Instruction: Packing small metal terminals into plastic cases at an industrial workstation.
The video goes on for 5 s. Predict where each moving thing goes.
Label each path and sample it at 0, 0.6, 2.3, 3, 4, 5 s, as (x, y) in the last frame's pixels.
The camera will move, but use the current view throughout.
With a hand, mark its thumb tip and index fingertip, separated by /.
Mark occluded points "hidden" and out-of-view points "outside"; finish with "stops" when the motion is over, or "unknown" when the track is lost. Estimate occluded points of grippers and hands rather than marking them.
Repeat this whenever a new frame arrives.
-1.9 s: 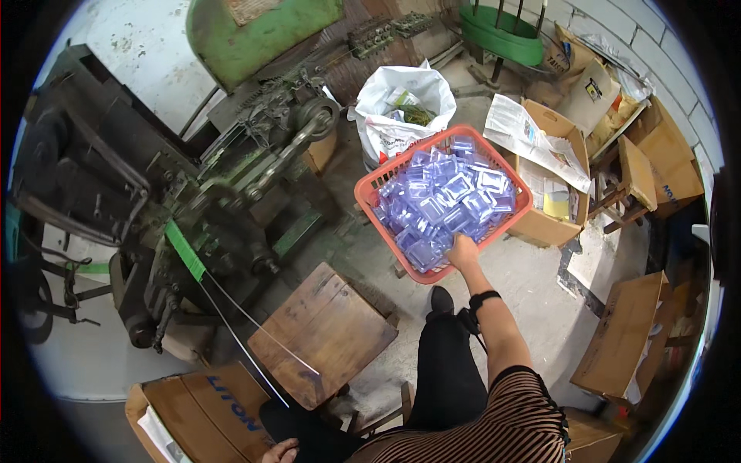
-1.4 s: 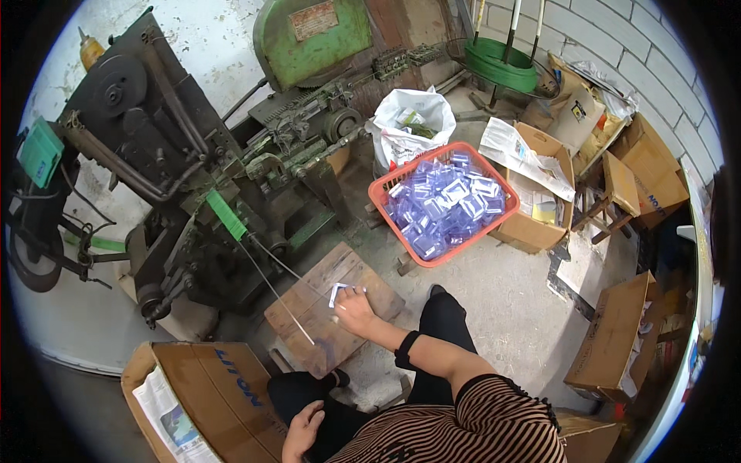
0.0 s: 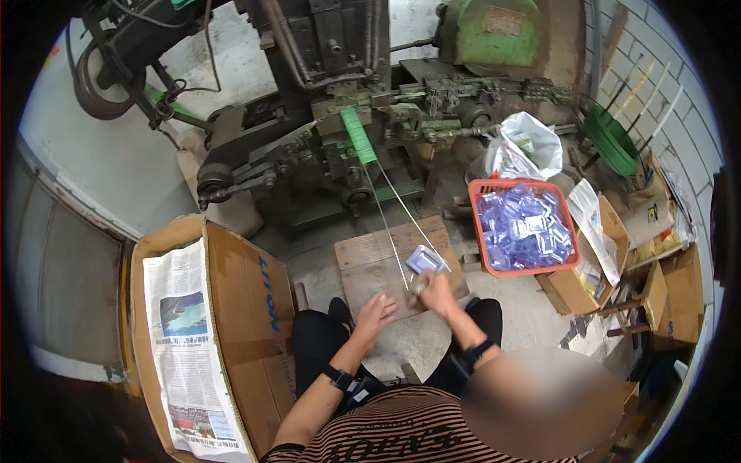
stack of green clips: (361, 144) (361, 144) (431, 283) (194, 252) stops
pair of thin metal guide rods: (402, 226) (402, 226) (396, 209) (411, 198) (414, 217) (406, 226)
left hand: (383, 297)/(388, 295) (367, 290)/(392, 295) (423, 256)/(435, 262) (185, 236)/(192, 243) (178, 215)/(171, 198) (342, 273)/(368, 278)
right hand: (416, 283)/(418, 286) (405, 170)/(381, 143) (441, 266)/(436, 259) (451, 254)/(455, 258) (440, 247)/(442, 246) (382, 139)/(361, 114)

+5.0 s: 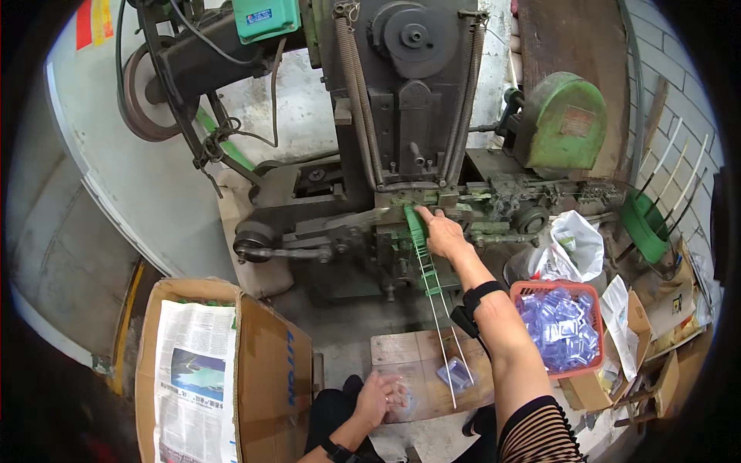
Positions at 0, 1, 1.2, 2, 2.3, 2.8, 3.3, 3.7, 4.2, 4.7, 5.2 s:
stack of green clips: (418, 240) (460, 384) (459, 388) (219, 347) (223, 317) (224, 311) hidden hidden hidden hidden hidden
pair of thin metal guide rods: (445, 330) (439, 311) (444, 321) (449, 310) (443, 301) (449, 329) (449, 329) (449, 329) hidden hidden hidden
left hand: (372, 368)/(397, 375) (438, 371)/(460, 368) (445, 363)/(467, 366) (210, 321)/(218, 332) (215, 300)/(213, 313) (210, 312)/(204, 303) (154, 382)/(162, 371) (235, 429)/(247, 414) (608, 395)/(585, 397) (627, 376)/(624, 372) (607, 343)/(602, 338)
right hand: (435, 237)/(417, 206) (466, 370)/(462, 363) (472, 380)/(469, 374) (473, 365)/(474, 362) (475, 357)/(475, 355) (462, 371)/(465, 371) (458, 371)/(456, 362) (471, 385)/(474, 370) outside outside unknown

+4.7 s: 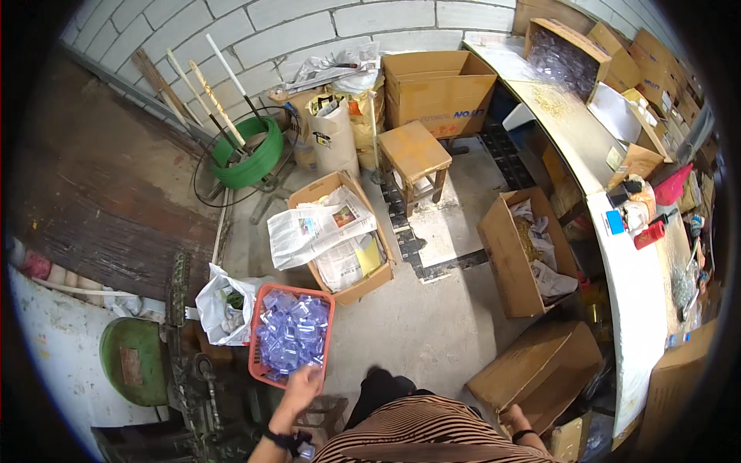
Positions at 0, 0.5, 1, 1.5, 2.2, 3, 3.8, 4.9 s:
loose newspaper sheet: (318, 228) (318, 228) (311, 234) (345, 235) (351, 199) hidden hidden hidden
left hand: (320, 377)/(319, 368) (333, 253)/(328, 253) (295, 233)/(288, 230) (369, 266)/(369, 259) (403, 220)/(403, 224) (501, 87)/(500, 88) (512, 53)/(506, 48) (523, 58)/(519, 58)
right hand: (499, 418)/(499, 415) (518, 382)/(515, 378) (523, 391)/(514, 398) (527, 347)/(523, 353) (528, 310)/(527, 311) (539, 127)/(544, 119) (541, 133)/(546, 123) (547, 132)/(550, 124)

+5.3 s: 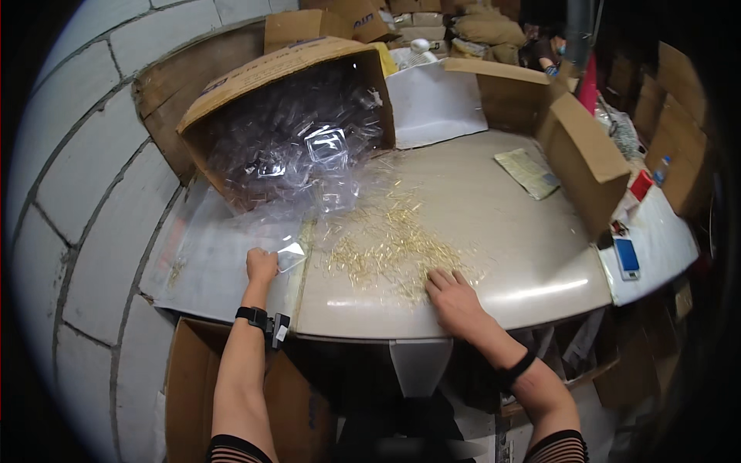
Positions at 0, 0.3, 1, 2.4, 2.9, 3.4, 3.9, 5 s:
clear plastic clamshell case: (287, 255) (361, 353) (377, 415) (422, 403) (422, 402) (420, 400) (417, 398) (394, 399)
left hand: (277, 255)/(271, 259) (333, 339)/(330, 345) (341, 412)/(362, 408) (407, 380)/(423, 382) (407, 379)/(426, 382) (408, 382)/(422, 383) (402, 376)/(420, 378) (388, 373)/(405, 382)
right hand: (442, 306)/(431, 287) (423, 370)/(426, 349) (404, 406)/(407, 396) (419, 313)/(427, 286) (477, 374)/(465, 360) (396, 309)/(407, 273) (426, 379)/(412, 360) (397, 417)/(397, 382)

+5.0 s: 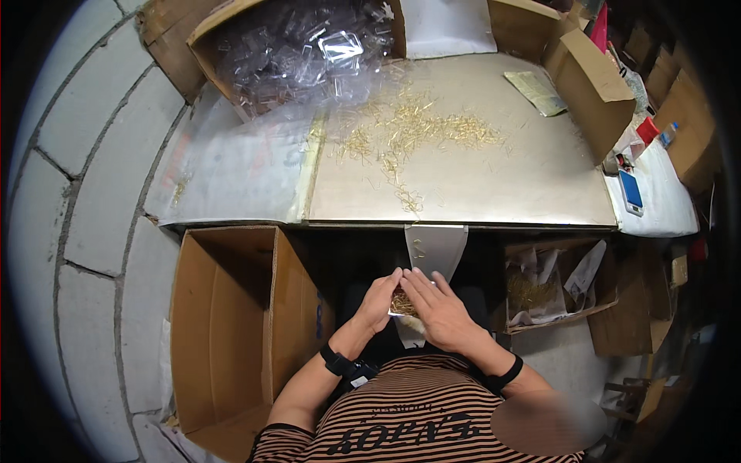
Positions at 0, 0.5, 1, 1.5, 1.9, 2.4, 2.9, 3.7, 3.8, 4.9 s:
clear plastic clamshell case: (404, 304) (404, 297) (404, 290) (404, 291) (401, 290) (425, 308) (430, 309) (433, 308) (433, 307) (415, 322)
left hand: (399, 271)/(416, 282) (390, 264)/(406, 268) (385, 266)/(406, 269) (395, 277)/(404, 270) (391, 272)/(403, 270) (408, 284)/(424, 290) (416, 283)/(434, 289) (416, 289)/(430, 291) (415, 287)/(431, 289) (396, 310)/(413, 303)
right hand: (410, 317)/(411, 276) (403, 309)/(403, 267) (439, 272)/(434, 259) (426, 272)/(433, 276) (416, 257)/(423, 257) (429, 227)/(424, 203) (445, 206)/(440, 188) (457, 259)/(449, 241) (458, 265)/(449, 248) (455, 302)/(451, 290)

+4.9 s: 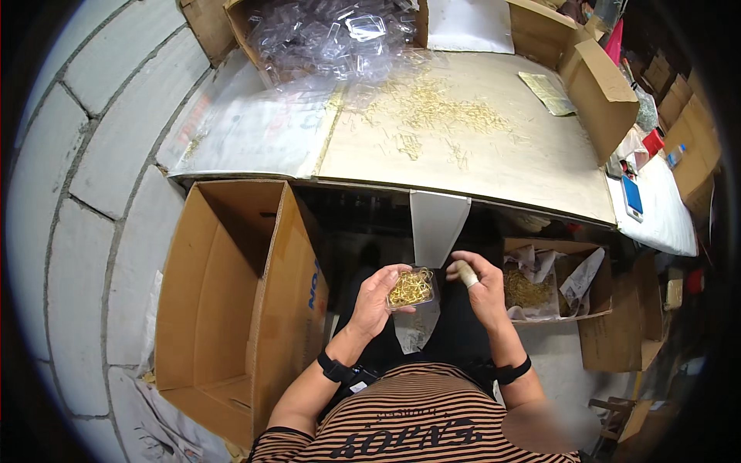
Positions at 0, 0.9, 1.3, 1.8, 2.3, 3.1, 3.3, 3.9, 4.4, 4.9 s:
clear plastic clamshell case: (411, 288) (394, 300) (427, 282) (413, 295) (413, 302) (420, 291) (422, 261) (354, 195) (265, 212) (275, 242)
left hand: (393, 272)/(411, 270) (389, 287)/(396, 287) (417, 254)/(434, 262) (405, 277)/(417, 281) (401, 276)/(413, 276) (408, 271)/(420, 270) (409, 239)/(423, 240) (335, 218)/(353, 173) (249, 215)/(263, 197) (258, 227)/(278, 222)
right hand: (453, 271)/(450, 258) (464, 169)/(464, 149) (448, 230)/(446, 211) (453, 292)/(455, 275) (422, 301)/(414, 272) (445, 277)/(443, 246) (460, 246)/(458, 221) (464, 228)/(464, 200) (390, 229)/(382, 198) (276, 254)/(271, 212)

